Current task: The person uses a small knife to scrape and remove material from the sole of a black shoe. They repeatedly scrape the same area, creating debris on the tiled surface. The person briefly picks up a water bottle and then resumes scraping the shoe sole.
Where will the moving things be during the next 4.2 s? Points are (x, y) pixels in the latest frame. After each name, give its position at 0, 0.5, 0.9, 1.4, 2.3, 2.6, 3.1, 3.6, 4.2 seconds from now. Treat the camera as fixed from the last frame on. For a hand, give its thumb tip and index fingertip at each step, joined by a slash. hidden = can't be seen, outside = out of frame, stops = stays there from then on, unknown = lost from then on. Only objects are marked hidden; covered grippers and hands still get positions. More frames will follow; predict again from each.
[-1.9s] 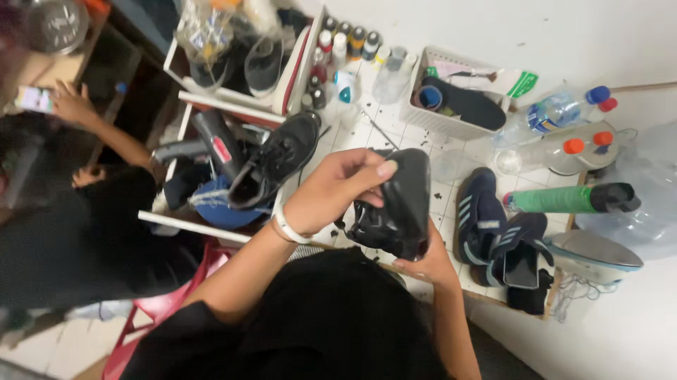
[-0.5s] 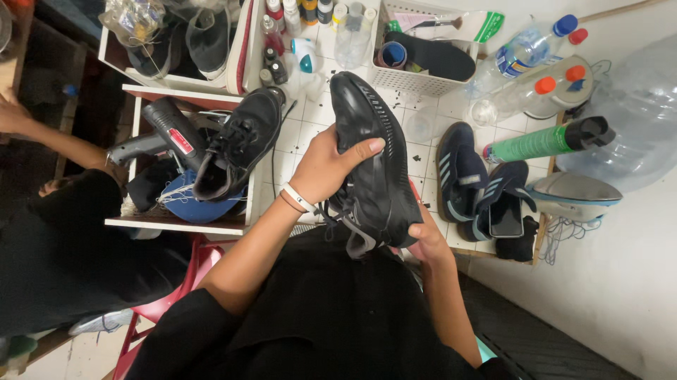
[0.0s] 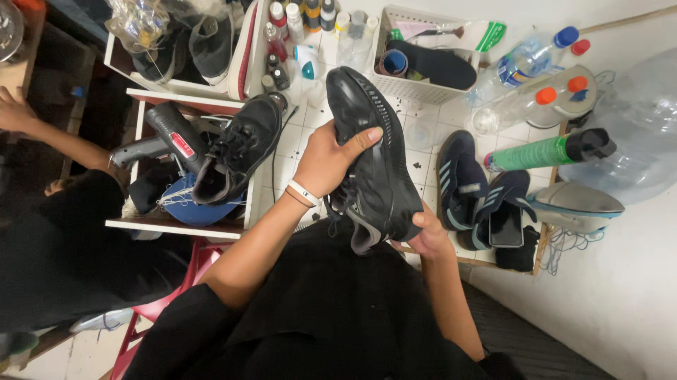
black sneaker: (373, 160) (371, 160) (366, 166) (346, 168) (329, 191) (331, 194) (344, 192) (340, 183) (329, 191)
green-handled scraping tool: hidden hidden hidden (406, 208) (398, 202) (390, 216) (372, 213) (362, 199) (364, 209)
left hand: (382, 130)/(365, 129) (381, 158)/(370, 138) (374, 149)/(359, 137) (341, 240)/(354, 193) (338, 236)/(303, 186) (336, 233)/(304, 190) (357, 229)/(329, 192) (352, 219)/(323, 186) (340, 222)/(310, 189)
right hand: (415, 220)/(388, 202) (407, 226)/(391, 213) (394, 212)/(384, 214) (349, 207)/(352, 222) (398, 211)/(406, 199) (384, 220)/(389, 202) (376, 219)/(374, 216) (363, 211)/(364, 205) (366, 215)/(364, 205)

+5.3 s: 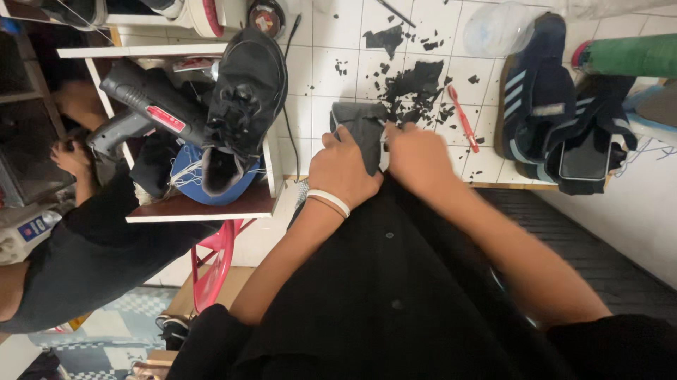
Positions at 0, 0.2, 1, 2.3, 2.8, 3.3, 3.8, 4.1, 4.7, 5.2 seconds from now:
black sneaker: (361, 130) (361, 133) (363, 143) (365, 149) (366, 141) (365, 149) (369, 151) (365, 143) (377, 145) (376, 149)
green-handled scraping tool: (387, 127) (399, 144) (391, 143) (395, 155) (395, 146) (404, 155) (406, 158) (394, 142) (398, 169) (390, 164)
left hand: (377, 173)/(339, 131) (374, 174)/(340, 133) (379, 188)/(346, 142) (377, 196)/(344, 148) (381, 190)/(348, 141) (379, 195)/(344, 146) (379, 197)/(351, 150) (377, 186)/(344, 141) (380, 201)/(349, 153) (388, 197)/(353, 153)
right hand: (395, 147)/(394, 141) (396, 143)/(390, 131) (397, 162)/(395, 144) (404, 175)/(399, 161) (398, 177)/(400, 146) (402, 161)/(400, 146) (409, 168)/(403, 157) (399, 163)/(398, 148) (397, 177)/(394, 158) (396, 174)/(391, 163)

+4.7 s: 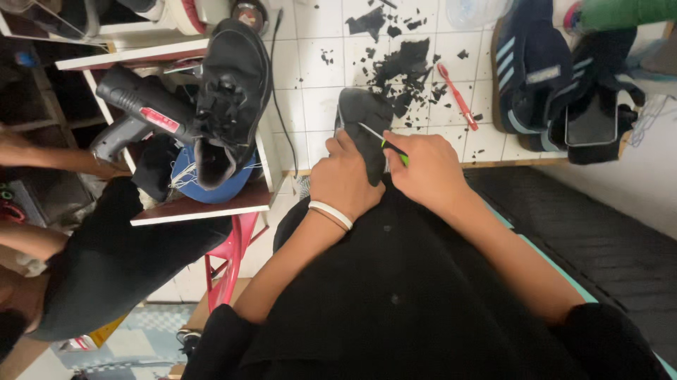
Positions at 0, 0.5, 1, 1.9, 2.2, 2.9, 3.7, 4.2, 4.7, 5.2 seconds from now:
black sneaker: (365, 123) (366, 129) (362, 115) (362, 122) (362, 126) (359, 123) (356, 127) (363, 126) (373, 134) (402, 172)
green-handled scraping tool: (389, 146) (381, 142) (371, 118) (372, 127) (382, 114) (368, 135) (358, 125) (393, 145) (430, 131) (507, 152)
left hand: (374, 181)/(337, 134) (383, 177)/(343, 136) (376, 162)/(335, 118) (374, 166)/(337, 126) (377, 167)/(338, 128) (367, 169)/(336, 132) (383, 170)/(341, 130) (380, 175)/(342, 129) (355, 207)/(334, 144) (345, 213)/(345, 161)
right hand: (388, 153)/(385, 136) (387, 150)/(383, 141) (379, 136)/(376, 121) (375, 135)/(372, 126) (382, 118)/(379, 107) (371, 146)/(368, 134) (371, 142)/(367, 132) (392, 149)/(389, 137) (435, 95)/(421, 116) (454, 197)/(482, 156)

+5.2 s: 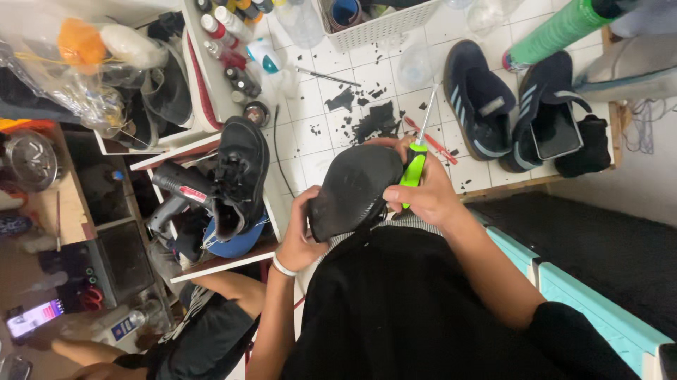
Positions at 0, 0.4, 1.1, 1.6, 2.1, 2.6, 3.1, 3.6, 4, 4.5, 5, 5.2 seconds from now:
black sneaker: (354, 192) (352, 202) (354, 198) (385, 193) (385, 193) (384, 192) (386, 187) (385, 182) (384, 183) (386, 183) (389, 187) (391, 190)
green-handled scraping tool: (417, 156) (401, 181) (393, 200) (408, 209) (409, 205) (421, 204) (410, 197) (410, 190) (410, 192) (414, 194) (421, 196) (424, 194)
left hand: (327, 240)/(315, 194) (334, 210)/(342, 174) (369, 219)/(371, 173) (404, 214)/(394, 172) (403, 208)/(394, 173) (401, 205)/(394, 173) (408, 204)/(398, 166) (407, 196)/(400, 161) (407, 196)/(399, 163) (407, 196)/(399, 164) (408, 201)/(402, 170) (409, 206)/(406, 174)
right hand: (383, 197)/(404, 164) (355, 205)/(389, 189) (379, 213)/(390, 189) (416, 226)/(413, 215) (421, 224)/(416, 210) (426, 211)/(411, 197) (421, 208)/(414, 197) (429, 206)/(419, 193) (427, 212)/(418, 200) (424, 207)/(407, 190) (429, 210)/(410, 190) (439, 204)/(415, 189)

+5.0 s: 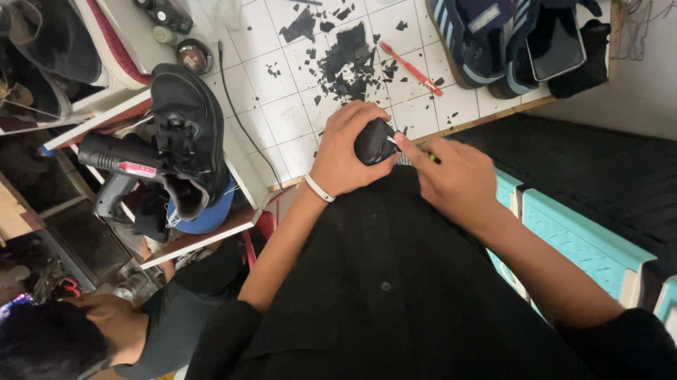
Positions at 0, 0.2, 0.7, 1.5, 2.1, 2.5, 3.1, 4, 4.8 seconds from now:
black sneaker: (374, 141) (377, 145) (371, 143) (376, 142) (382, 146) (378, 154) (372, 146) (322, 128) (334, 144)
green-handled scraping tool: (413, 149) (417, 146) (409, 144) (397, 141) (398, 148) (398, 154) (411, 150) (394, 89) (382, 144)
left hand: (398, 156)/(389, 119) (399, 162)/(394, 125) (391, 168)/(393, 120) (389, 167)/(390, 116) (391, 174)/(395, 118) (387, 187)/(385, 108) (388, 172)/(366, 97) (353, 153)/(300, 117) (344, 169)/(304, 131)
right hand: (423, 163)/(400, 143) (434, 156)/(406, 142) (429, 159)/(390, 135) (422, 170)/(402, 130) (421, 174)/(403, 135) (412, 160)/(393, 136) (396, 145)/(396, 131) (384, 98)/(385, 96) (354, 168)/(350, 121)

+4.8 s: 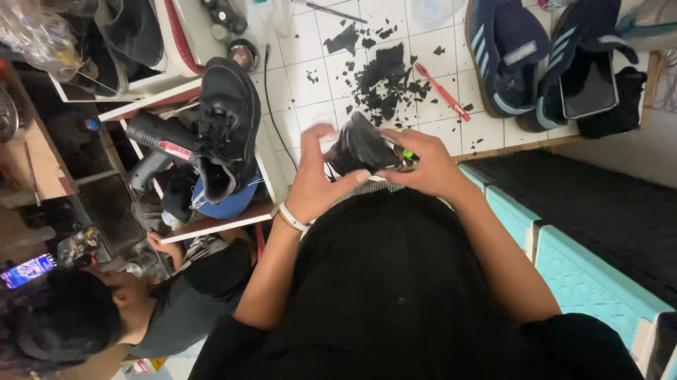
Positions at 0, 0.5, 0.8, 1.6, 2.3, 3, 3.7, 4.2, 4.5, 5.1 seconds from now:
black sneaker: (362, 150) (379, 152) (382, 153) (377, 148) (372, 146) (374, 148) (376, 143) (377, 153) (378, 159) (381, 170)
green-handled scraping tool: (407, 156) (425, 181) (412, 179) (392, 169) (387, 166) (405, 171) (389, 154) (382, 170) (372, 179) (387, 194)
left hand: (369, 174)/(336, 134) (395, 171)/(364, 133) (398, 172)/(372, 133) (393, 171)/(358, 110) (383, 169)/(348, 111) (389, 168)/(350, 111) (392, 161)/(355, 106) (376, 164)/(376, 141) (370, 170)/(369, 157) (385, 213)/(402, 141)
right hand: (377, 175)/(379, 131) (420, 192)/(410, 165) (424, 198)/(411, 173) (409, 189)/(394, 168) (396, 182)/(382, 165) (409, 186)/(390, 161) (400, 173)/(391, 148) (400, 184)/(383, 165) (394, 196)/(376, 181) (410, 212)/(391, 195)

